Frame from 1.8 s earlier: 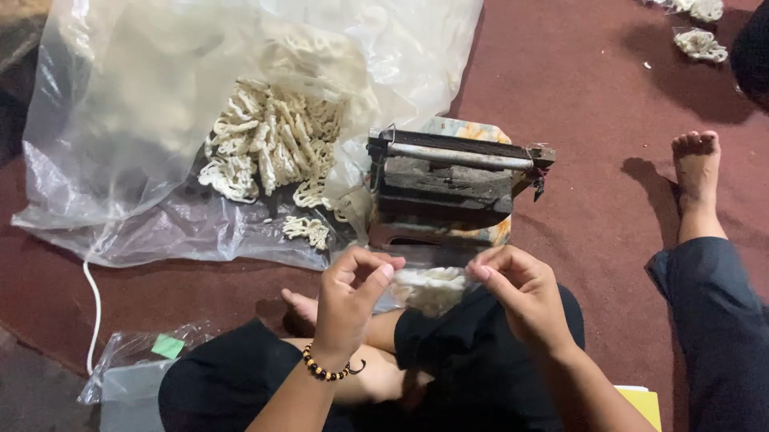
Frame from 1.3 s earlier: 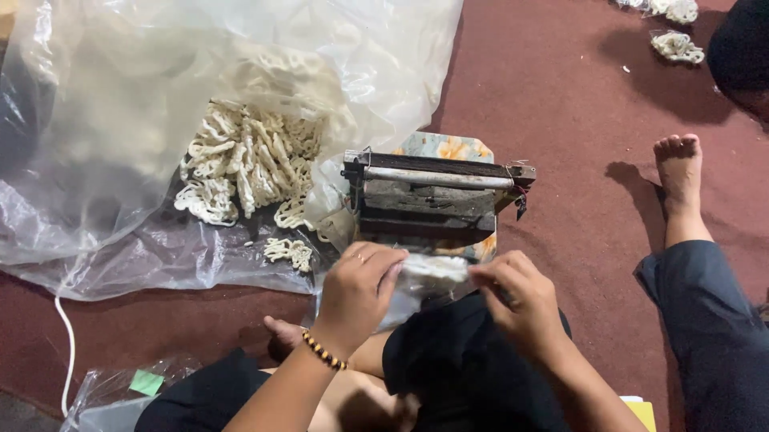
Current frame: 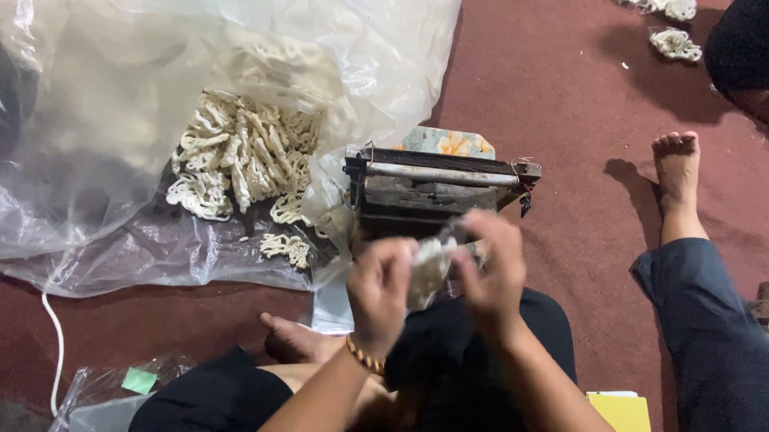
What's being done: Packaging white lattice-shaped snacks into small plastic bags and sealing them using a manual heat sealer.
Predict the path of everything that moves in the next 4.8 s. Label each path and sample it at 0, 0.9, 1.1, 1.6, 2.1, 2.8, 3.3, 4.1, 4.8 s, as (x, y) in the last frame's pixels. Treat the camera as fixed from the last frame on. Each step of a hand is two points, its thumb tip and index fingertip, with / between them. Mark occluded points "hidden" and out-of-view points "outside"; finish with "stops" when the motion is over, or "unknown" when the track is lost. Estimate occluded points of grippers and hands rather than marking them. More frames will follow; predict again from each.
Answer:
small clear bag of white snacks: (430, 266) (323, 425) (511, 72) hidden hidden hidden hidden hidden hidden
small clear plastic bag: hidden hidden hidden hidden (321, 312) (283, 294) (265, 282) (279, 291) (254, 309)
white lattice snack: hidden hidden hidden hidden hidden (276, 168) (273, 195) (287, 266) (251, 290)
left hand: (406, 252)/(412, 253) (240, 421)/(263, 372) (292, 344)/(305, 319) (355, 304)/(346, 282) (295, 332)/(294, 289) (280, 291)/(278, 292) (243, 273)/(243, 266) (275, 296)/(245, 248) (269, 318)/(266, 288)
right hand: (452, 244)/(464, 220) outside/(331, 408) (611, 193)/(591, 163) (393, 334)/(381, 312) (352, 326)/(355, 322) (276, 185)/(286, 161) (276, 215)/(285, 181) (295, 291)/(299, 272) (252, 272)/(244, 274)

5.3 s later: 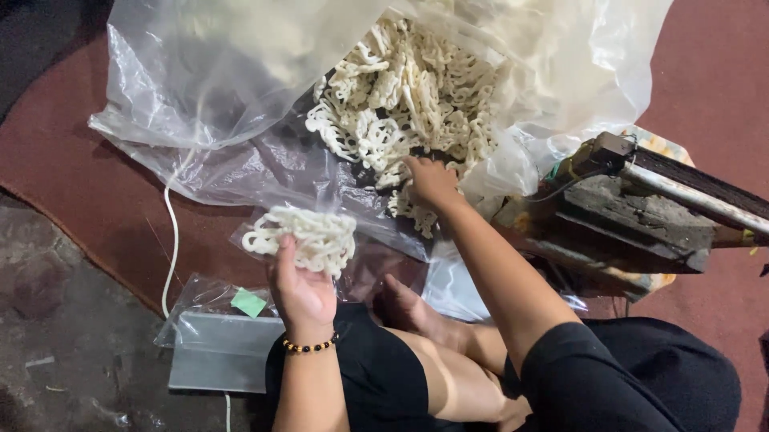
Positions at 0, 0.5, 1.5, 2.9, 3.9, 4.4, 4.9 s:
small clear plastic bag: (303, 244) (302, 236) (305, 234) (438, 291) (540, 394) (568, 358) (608, 344)
white lattice snack: (303, 236) (300, 222) (297, 218) (432, 311) hidden hidden hidden
white lattice snack: hidden (422, 171) (410, 185) (441, 250) hidden hidden hidden
left hand: (286, 240)/(290, 222) (295, 234)/(292, 213) (298, 226)/(293, 210) (432, 294)/(437, 252) (533, 363)/(548, 339) (517, 336)/(523, 340) (577, 321)/(593, 321)
right hand: (413, 187)/(406, 162) (409, 177)/(416, 162) (422, 172)/(419, 142) (470, 260)/(455, 235) (579, 360)/(611, 293) (635, 350)/(637, 369) (639, 359)/(644, 349)

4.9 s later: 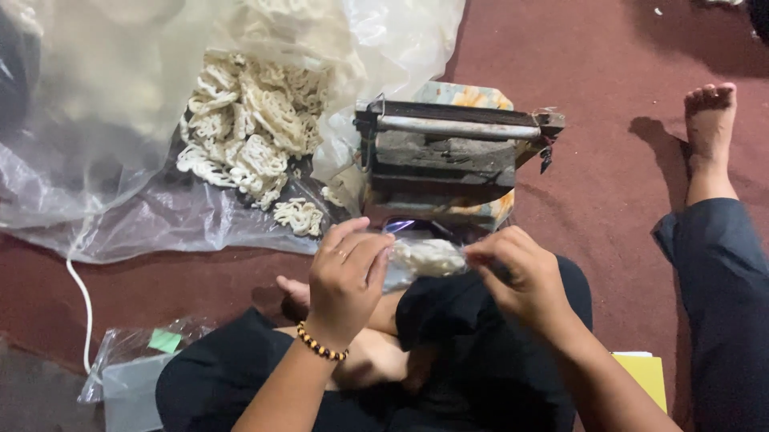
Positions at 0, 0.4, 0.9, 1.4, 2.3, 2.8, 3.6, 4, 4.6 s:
small clear plastic bag: (428, 257) (454, 192) (453, 189) (449, 254) (406, 427) hidden hidden hidden hidden
left hand: (390, 244)/(396, 238) (418, 149)/(422, 150) (414, 143)/(416, 147) (438, 235)/(441, 234) (347, 424)/(357, 412) outside (408, 273)/(415, 280) (383, 284)/(373, 259) (341, 283)/(347, 264)
right hand: (472, 265)/(465, 253) (501, 149)/(499, 148) (498, 143)/(498, 147) (443, 229)/(437, 219) (432, 414)/(411, 398) (555, 223)/(510, 164) (500, 266)/(476, 241) (452, 277)/(435, 257) (378, 279)/(378, 273)

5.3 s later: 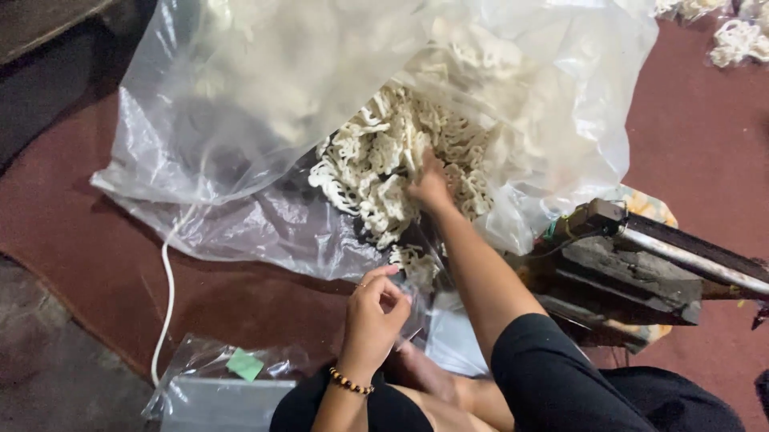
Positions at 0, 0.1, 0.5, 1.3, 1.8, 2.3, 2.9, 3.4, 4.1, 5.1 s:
small clear plastic bag: (408, 306) (406, 309) (396, 295) (438, 318) (463, 385) (485, 405) (498, 429) outside outside (620, 387)
white lattice snacks: (415, 154) (412, 154) (421, 172) (448, 286) (514, 374) (493, 394) (495, 422) outside outside (620, 387)
left hand: (404, 303)/(399, 296) (393, 308)/(395, 282) (372, 289)/(370, 268) (436, 309)/(440, 292) (450, 380)/(475, 358) (470, 405)/(497, 386) (492, 431)/(512, 373) outside/(530, 395) (547, 406)/(559, 412) (592, 370)/(602, 371)
right hand: (412, 185)/(430, 150) (414, 184)/(427, 154) (442, 194)/(455, 160) (481, 334)/(464, 297) (582, 398)/(553, 358) outside/(517, 398) outside/(503, 409) outside/(577, 427) outside (656, 398)/(659, 391)

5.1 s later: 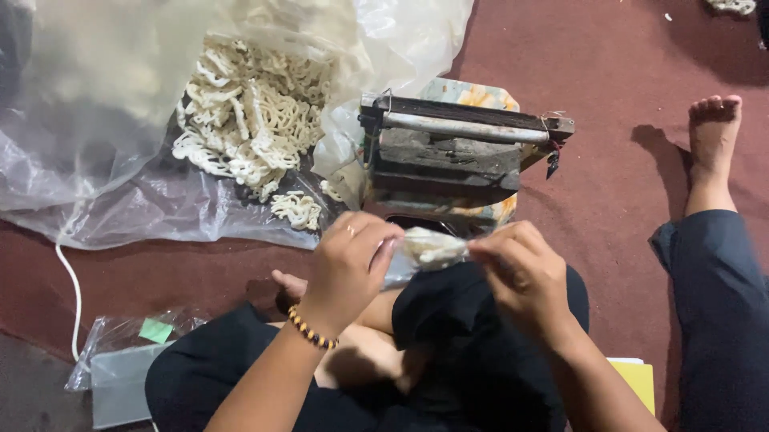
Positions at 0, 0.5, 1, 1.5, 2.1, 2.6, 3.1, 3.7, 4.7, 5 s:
small clear plastic bag: (433, 248) (452, 191) (453, 203) (433, 317) (386, 379) (436, 353) hidden hidden hidden hidden
white lattice snacks: (433, 248) (452, 194) (452, 205) (433, 317) (389, 379) (436, 353) hidden hidden hidden hidden
small clear plastic bag: hidden hidden hidden hidden hidden hidden hidden (385, 261) (274, 286) (277, 275)
left hand: (398, 238)/(406, 236) (419, 143)/(420, 146) (415, 152)/(417, 155) (397, 287)/(405, 278) (360, 361)/(371, 338) (317, 328)/(350, 292) (371, 275)/(359, 254) (377, 277)/(387, 261) (242, 272)/(254, 258) (249, 269)/(246, 265)
right hand: (477, 254)/(469, 245) (499, 148)/(498, 155) (501, 159)/(498, 162) (457, 283)/(459, 282) (408, 391)/(401, 345) (462, 310)/(445, 301) (513, 258)/(491, 240) (402, 271)/(398, 226) (296, 173)/(280, 147) (288, 179)/(287, 167)

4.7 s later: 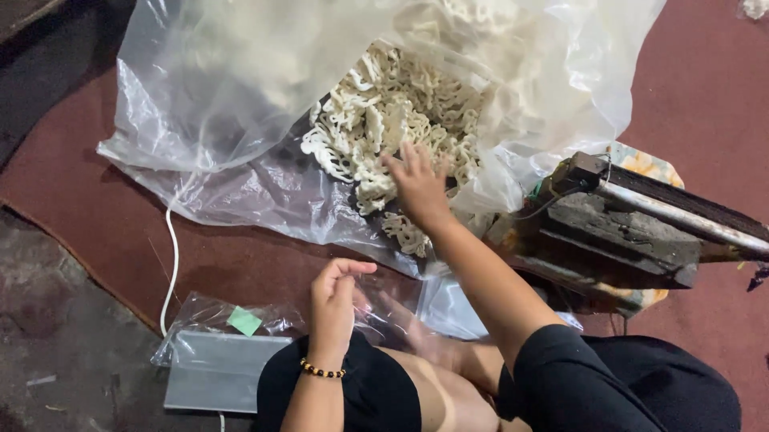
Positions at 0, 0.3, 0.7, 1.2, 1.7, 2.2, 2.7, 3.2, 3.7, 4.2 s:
small clear plastic bag: (382, 306) (385, 294) (376, 274) (376, 282) (324, 247) (288, 250) (361, 246) (432, 335) outside outside
white lattice snack: (379, 186) (382, 190) (389, 249) (375, 272) (325, 241) (304, 247) (369, 260) (432, 349) outside outside
white lattice snack: hidden hidden (371, 204) (371, 204) (371, 204) (367, 196) (383, 168) (482, 392) outside outside
left hand: (350, 283)/(366, 271) (357, 280)/(355, 276) (366, 273)/(368, 258) (377, 287)/(365, 242) (344, 253)/(319, 242) (302, 244)/(286, 246) (356, 253)/(366, 255) (436, 333)/(438, 310) outside outside
right hand: (398, 181)/(390, 152) (389, 185)/(390, 173) (406, 264)/(402, 244) (397, 289)/(403, 289) (401, 231)/(393, 204) (394, 210)/(384, 193) (393, 178)/(399, 152) (477, 237)/(464, 212) (559, 384)/(530, 366) outside

